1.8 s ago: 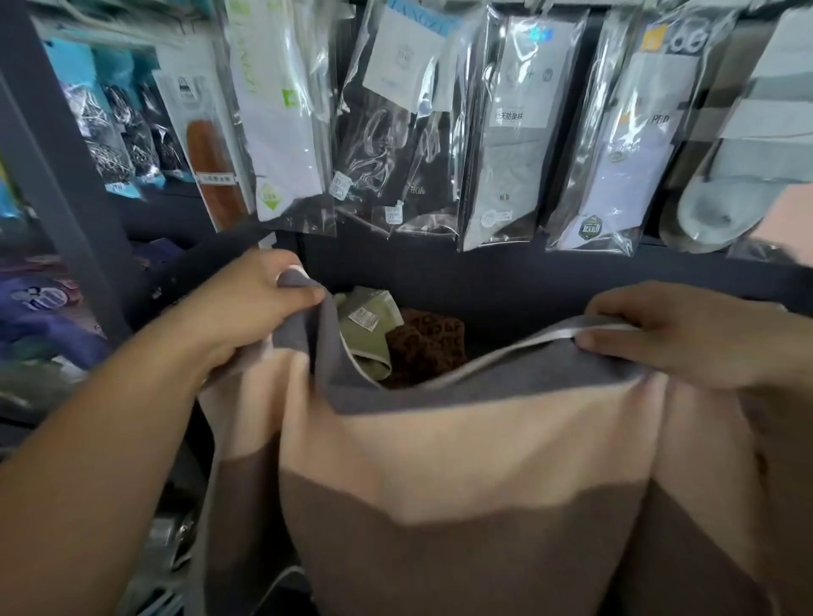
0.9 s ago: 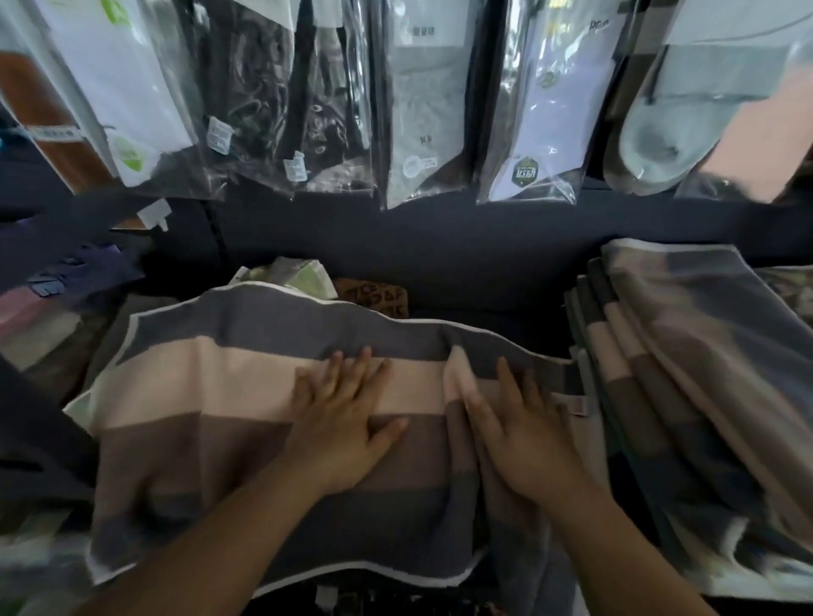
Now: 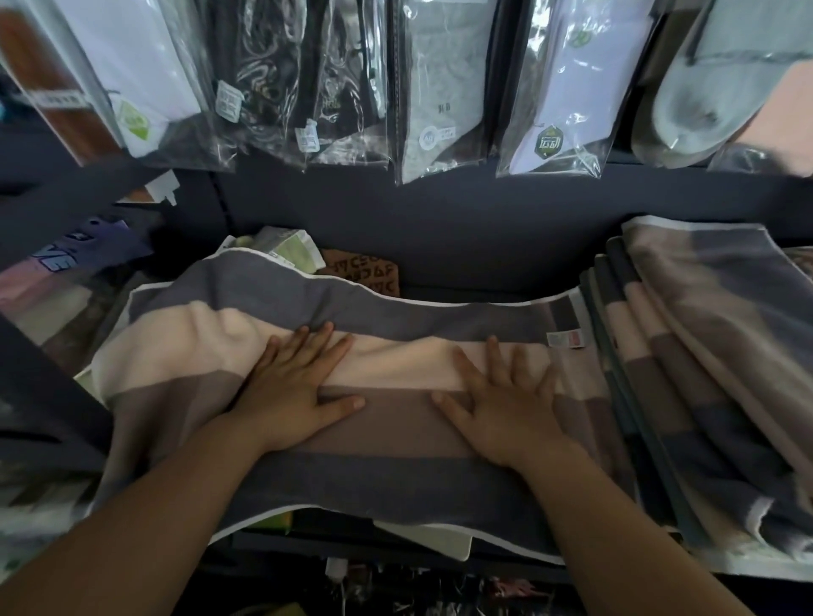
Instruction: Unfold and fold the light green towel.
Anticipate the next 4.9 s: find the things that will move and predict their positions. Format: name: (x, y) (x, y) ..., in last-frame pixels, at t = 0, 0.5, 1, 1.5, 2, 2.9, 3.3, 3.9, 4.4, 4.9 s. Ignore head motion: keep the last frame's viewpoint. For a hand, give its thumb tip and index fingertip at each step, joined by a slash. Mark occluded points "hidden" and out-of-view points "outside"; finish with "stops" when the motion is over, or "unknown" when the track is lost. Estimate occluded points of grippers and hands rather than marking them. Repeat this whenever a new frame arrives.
gray, peach and brown striped towel: (362, 406) (370, 410) (375, 397) (372, 399) (396, 397) (438, 417) (433, 418) (429, 417) (443, 403) (429, 413)
left hand: (360, 397)/(353, 332) (354, 389)/(342, 335) (116, 468)/(116, 486) (115, 483)/(141, 483) (133, 333)/(143, 360) (407, 477)/(398, 461) (393, 458)/(363, 476) (409, 456)/(394, 474) (568, 458)/(548, 439) (393, 395)/(368, 340)
right hand: (435, 389)/(456, 341) (450, 404)/(469, 349) (338, 397)/(347, 341) (335, 411)/(344, 349) (340, 399)/(345, 349) (356, 383)/(355, 356) (363, 338)/(372, 342) (401, 305)/(403, 324) (517, 318)/(524, 321) (461, 365)/(480, 339)

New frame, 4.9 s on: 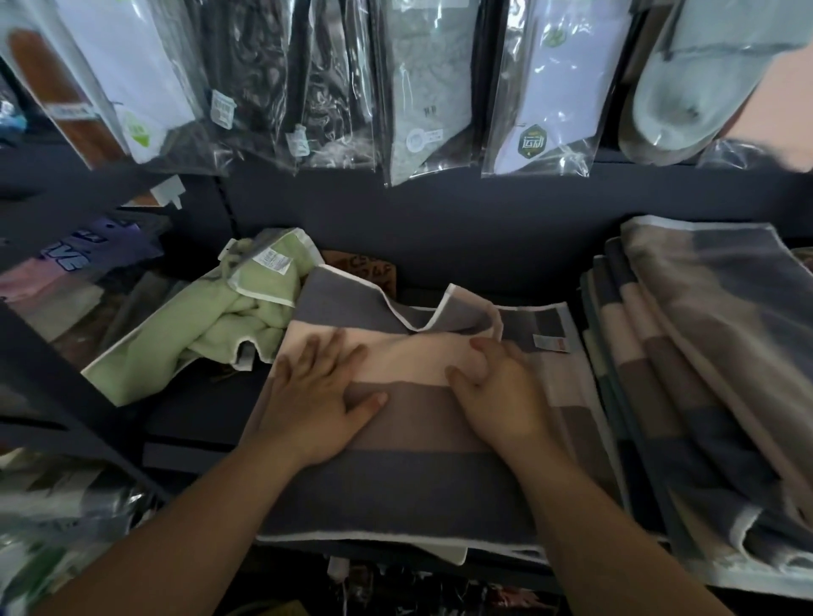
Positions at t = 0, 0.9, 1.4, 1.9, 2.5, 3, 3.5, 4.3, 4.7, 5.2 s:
gray, peach and brown striped towel: (419, 413) (374, 406) (372, 407) (373, 409) (424, 419) (397, 431) (399, 445) (383, 439) (378, 461) (388, 445)
left hand: (382, 393)/(362, 340) (464, 509)/(443, 469) (501, 522)/(459, 494) (438, 421)/(430, 446) (515, 447)/(506, 427) (406, 443)/(379, 382) (340, 332)/(337, 288) (287, 299)/(278, 299) (254, 320)/(243, 304) (272, 304)/(273, 298)
right hand: (452, 366)/(473, 340) (465, 338)/(465, 340) (467, 352)/(459, 347) (468, 308)/(459, 293) (520, 398)/(551, 376) (458, 435)/(481, 390) (539, 360)/(555, 347) (531, 375)/(535, 374) (569, 378)/(568, 378) (539, 334)/(529, 342)

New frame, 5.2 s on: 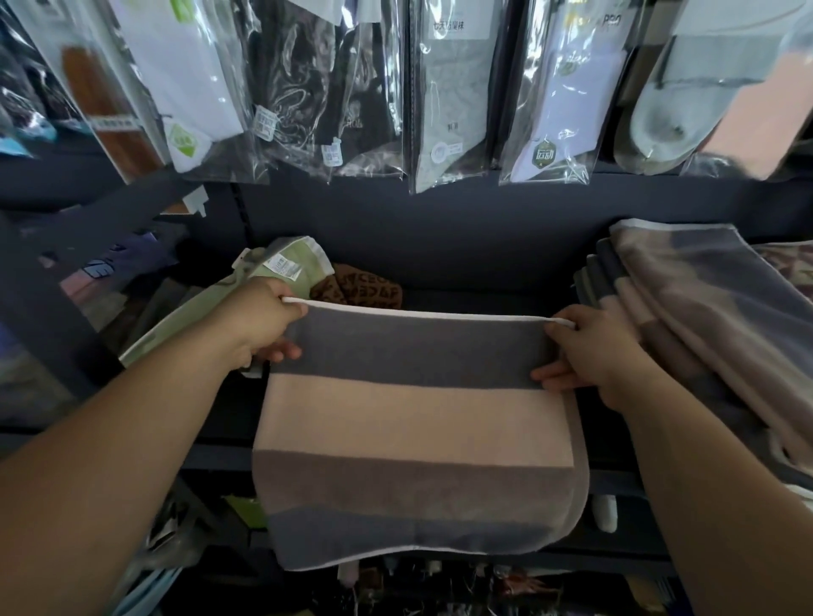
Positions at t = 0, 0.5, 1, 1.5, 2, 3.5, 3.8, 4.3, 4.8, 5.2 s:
gray, peach and brown striped towel: (419, 432) (439, 335) (455, 368) (431, 386) (437, 400) (422, 369) (437, 370) (439, 369) (428, 389) (432, 412)
left hand: (300, 306)/(299, 300) (319, 220)/(322, 221) (344, 352)/(354, 343) (319, 449)/(313, 444) (302, 408)/(328, 393) (343, 357)/(343, 374) (359, 344)/(363, 320) (391, 378)/(365, 329) (342, 363)/(317, 346) (340, 388)/(320, 374)
right hand: (550, 324)/(542, 331) (560, 245)/(554, 252) (587, 315)/(585, 312) (584, 412)/(581, 404) (578, 440)/(573, 425) (497, 352)/(496, 342) (382, 368)/(391, 325) (482, 342)/(505, 309) (477, 372)/(510, 327) (483, 391)/(505, 334)

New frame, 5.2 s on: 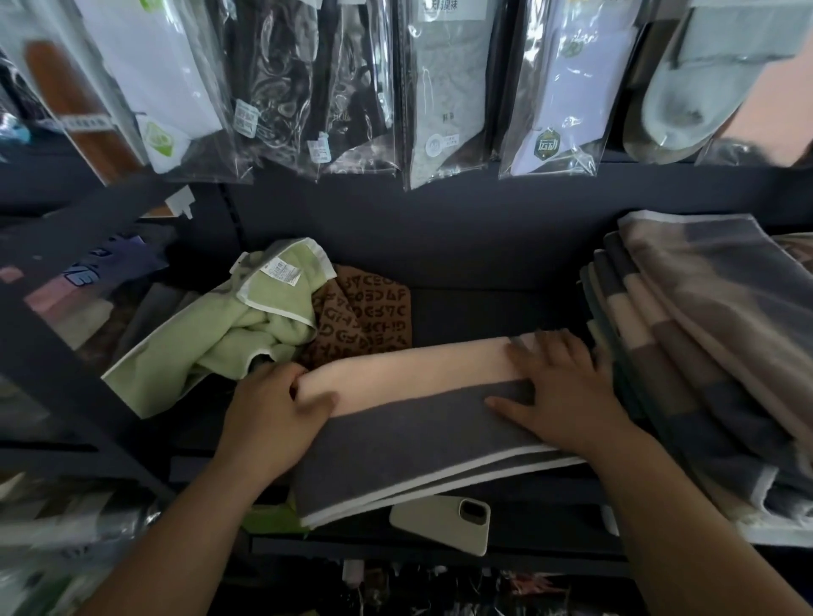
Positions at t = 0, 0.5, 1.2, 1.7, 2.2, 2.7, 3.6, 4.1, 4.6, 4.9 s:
gray, peach and brown striped towel: (432, 419) (464, 438) (470, 438) (481, 415) (462, 409) (478, 436) outside outside outside outside
left hand: (334, 396)/(314, 381) (393, 489)/(404, 409) (474, 312)/(449, 314) (470, 296)/(472, 277) (428, 297)/(437, 272) (402, 265)/(402, 248) (642, 272)/(640, 268) (685, 211)/(695, 186) (692, 221)/(650, 213) (669, 285)/(664, 289)
right hand: (485, 397)/(507, 335) (446, 383)/(456, 343) (485, 371)/(532, 328) (489, 374)/(521, 322) (506, 404)/(504, 369) (545, 532)/(531, 495) outside outside outside outside

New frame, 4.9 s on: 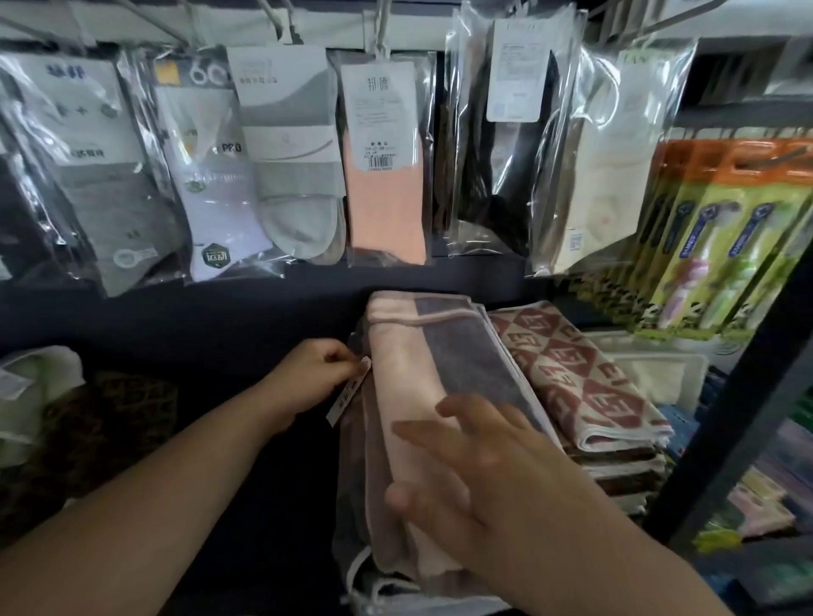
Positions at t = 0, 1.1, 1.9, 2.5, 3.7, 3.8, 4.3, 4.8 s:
light green and gray towel: (32, 400) (32, 400) (32, 400) (32, 400) outside outside outside outside
brown letter-patterned towel: (95, 432) (95, 432) (95, 432) (95, 432) (177, 435) (198, 426) (207, 410) (60, 424)
left hand: (367, 365)/(365, 369) (367, 373)/(383, 389) (382, 379)/(369, 335) (131, 480)/(125, 450) outside (7, 479)/outside outside outside
right hand: (391, 494)/(392, 413) (361, 441)/(365, 403) (371, 563)/(360, 448) (6, 527)/(121, 460) (171, 447)/(237, 404) (192, 437)/(249, 398) (233, 419)/(265, 392) outside

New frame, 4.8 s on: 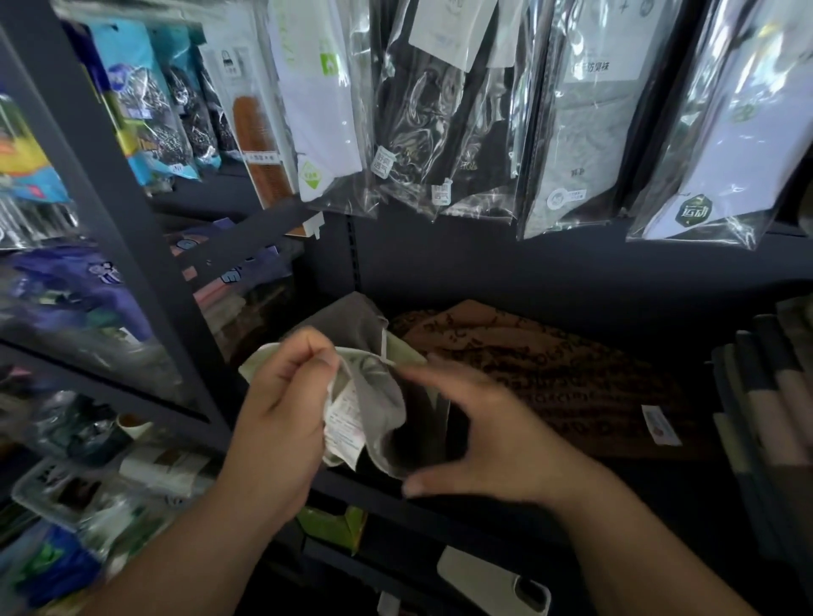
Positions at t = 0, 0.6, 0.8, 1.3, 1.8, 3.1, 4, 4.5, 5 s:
light green and gray towel: hidden (377, 381) (407, 364) (479, 344) (444, 217) (481, 456) (505, 435) (472, 453) (508, 454)
left hand: (332, 352)/(322, 390) (369, 387)/(378, 377) (339, 354)/(334, 357) (332, 332)/(326, 344) (234, 1)/outside (433, 257)/(413, 256) (404, 339)/(387, 345) (352, 359)/(331, 350) (365, 363)/(374, 356)
right hand: (405, 491)/(391, 370) (456, 281)/(448, 308) (528, 242)/(504, 266) (676, 185)/(648, 195) outside/(812, 45) (787, 357)/(778, 374) (563, 397)/(598, 369) (513, 395)/(501, 350) (394, 441)/(409, 396)

